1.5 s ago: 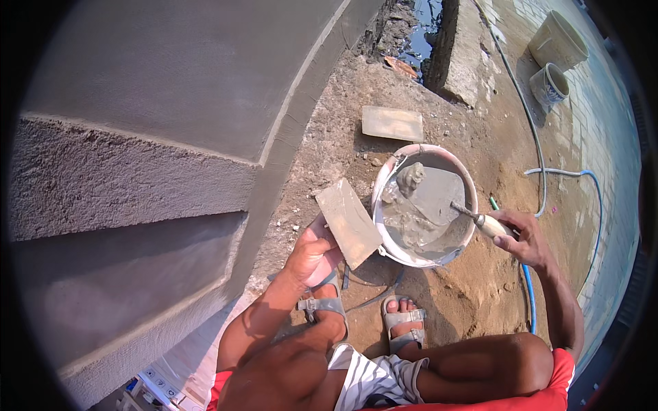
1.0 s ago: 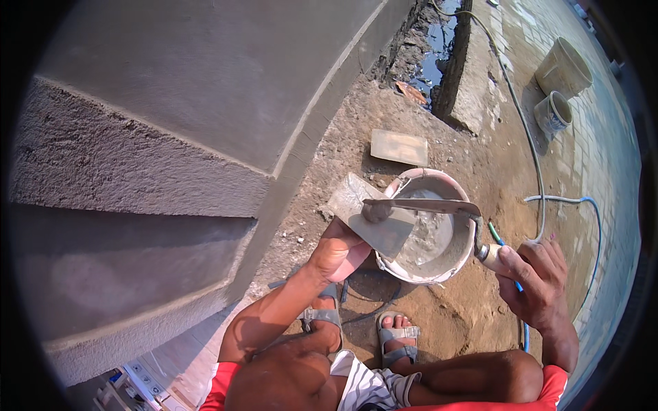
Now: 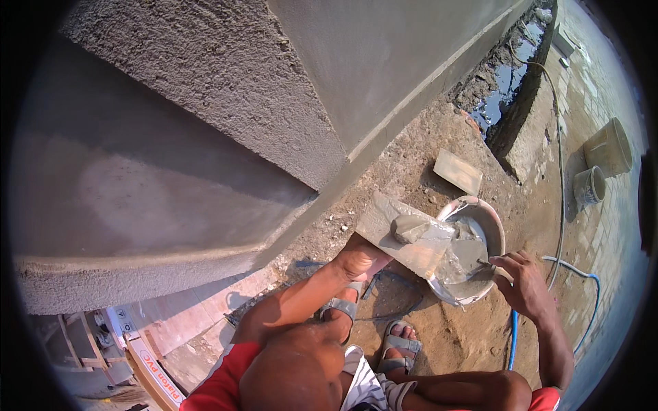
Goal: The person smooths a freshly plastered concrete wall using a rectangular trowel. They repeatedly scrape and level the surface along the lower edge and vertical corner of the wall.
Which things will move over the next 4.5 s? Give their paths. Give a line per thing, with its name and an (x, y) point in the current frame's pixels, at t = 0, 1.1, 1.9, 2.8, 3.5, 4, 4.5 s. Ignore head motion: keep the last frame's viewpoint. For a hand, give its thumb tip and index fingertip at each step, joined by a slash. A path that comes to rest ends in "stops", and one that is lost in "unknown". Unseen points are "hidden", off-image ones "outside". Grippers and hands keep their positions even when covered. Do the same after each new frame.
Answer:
rectangular plastering trowel: (405, 235) (367, 202) (364, 209) (353, 204) (366, 190) (356, 205) (348, 204)
left hand: (394, 249)/(402, 221) (367, 214)/(347, 185) (341, 278)/(329, 253) (336, 276)/(329, 257) (329, 277)/(324, 259) stops
right hand: (500, 281)/(497, 262) (383, 211)/(372, 189) (372, 212)/(368, 203) (363, 207)/(361, 201) (379, 195)/(374, 189) (366, 209)/(363, 202) (358, 206)/(357, 199)

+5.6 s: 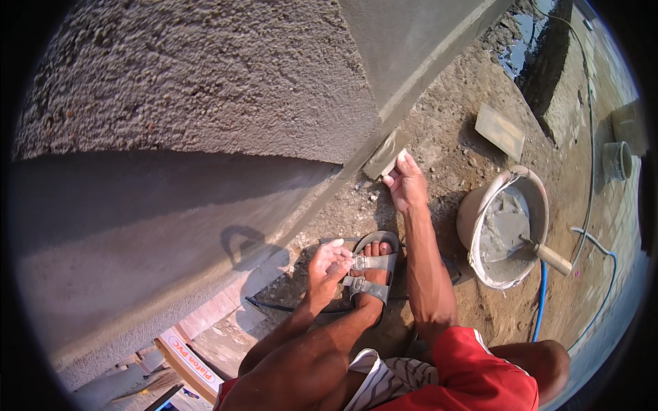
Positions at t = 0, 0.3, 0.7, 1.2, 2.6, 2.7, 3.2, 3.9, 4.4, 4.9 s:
rectangular plastering trowel: (387, 155) (383, 152) (403, 153) (395, 141) (369, 172) (365, 172) (396, 177) (349, 189) (373, 190) (358, 180)
right hand: (400, 157)/(395, 147) (396, 153)/(392, 145) (417, 160)/(410, 145) (408, 142)/(406, 137) (381, 172)/(377, 164) (377, 175)/(374, 165) (408, 189)/(403, 171) (361, 192)/(360, 182) (386, 196)/(380, 183) (370, 181)/(367, 173)

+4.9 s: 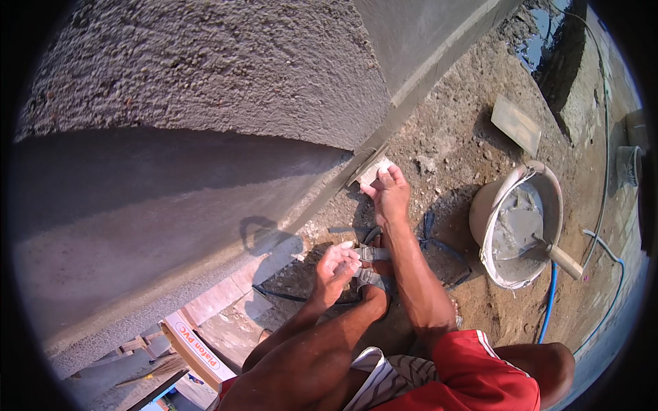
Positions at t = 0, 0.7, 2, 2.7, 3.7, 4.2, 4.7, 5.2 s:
rectangular plastering trowel: (370, 169) (418, 157) (436, 138) (406, 127) (424, 111) (467, 91) (405, 129) (431, 116)
right hand: (382, 170)/(379, 162) (430, 170)/(424, 154) (447, 146)/(442, 133) (419, 130)/(414, 117) (433, 114)/(431, 106) (477, 102)/(473, 88) (417, 132)/(416, 124) (447, 126)/(441, 105)

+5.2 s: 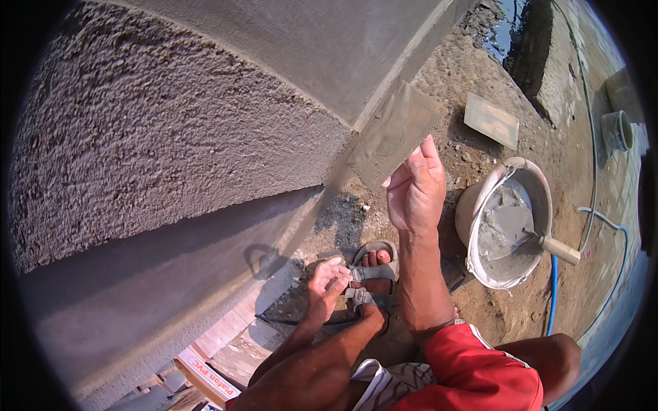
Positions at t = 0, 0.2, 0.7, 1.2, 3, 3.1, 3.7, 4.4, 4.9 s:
rectangular plastering trowel: (396, 135) (426, 116) (407, 102) (439, 76) (419, 81) (418, 81) (423, 97) (451, 68) (428, 74)
left hand: (345, 281)/(338, 262) (344, 281)/(338, 263) (343, 279)/(337, 260) (345, 277)/(338, 259) (341, 269)/(335, 249) stops
right hand: (413, 144)/(405, 121) (439, 122)/(435, 111) (418, 104)/(416, 96) (448, 85)/(445, 71) (430, 82)/(429, 76) (430, 80)/(429, 75) (432, 101)/(431, 93) (470, 75)/(464, 64) (437, 78)/(436, 72)

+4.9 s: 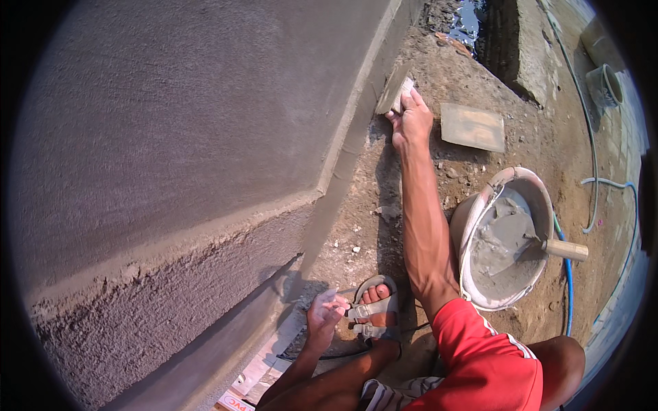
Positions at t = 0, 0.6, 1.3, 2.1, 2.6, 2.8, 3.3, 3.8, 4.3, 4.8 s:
rectangular plastering trowel: (395, 89) (413, 69) (386, 114) (377, 161) (352, 170) (378, 179) (356, 213) (348, 208) (331, 221) (342, 251)
left hand: (342, 310)/(335, 292) (344, 308)/(336, 290) (347, 313)/(341, 294) (358, 316)/(351, 296) (357, 320)/(350, 300) (359, 321)/(352, 301) (360, 324)/(353, 305) stops
right hand: (404, 93)/(403, 84) (431, 83)/(426, 62) (395, 117)/(393, 105) (387, 167)/(385, 151) (361, 177)/(362, 153) (396, 204)/(391, 159) (366, 219)/(365, 202) (357, 215)/(356, 199) (348, 238)/(347, 207) (352, 256)/(350, 241)

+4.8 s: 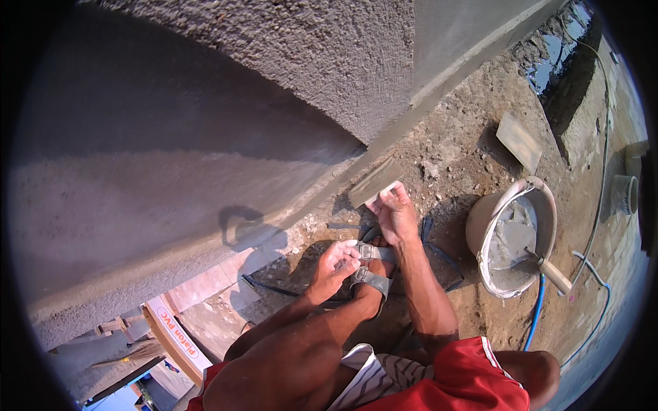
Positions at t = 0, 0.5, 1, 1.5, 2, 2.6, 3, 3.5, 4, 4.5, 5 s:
rectangular plastering trowel: (375, 185) (356, 187) (340, 186) (370, 181) (361, 171) (357, 198) (345, 195) (334, 195) (367, 190) (344, 186) (390, 174)
right hand: (383, 192)/(385, 180) (363, 194)/(366, 181) (354, 200)/(361, 177) (376, 188)/(380, 176) (370, 180)/(377, 160) (364, 207)/(366, 191) (353, 202)/(356, 190) (342, 204)/(346, 187) (375, 198)/(377, 183) (352, 197)/(356, 177) (398, 183)/(399, 168)

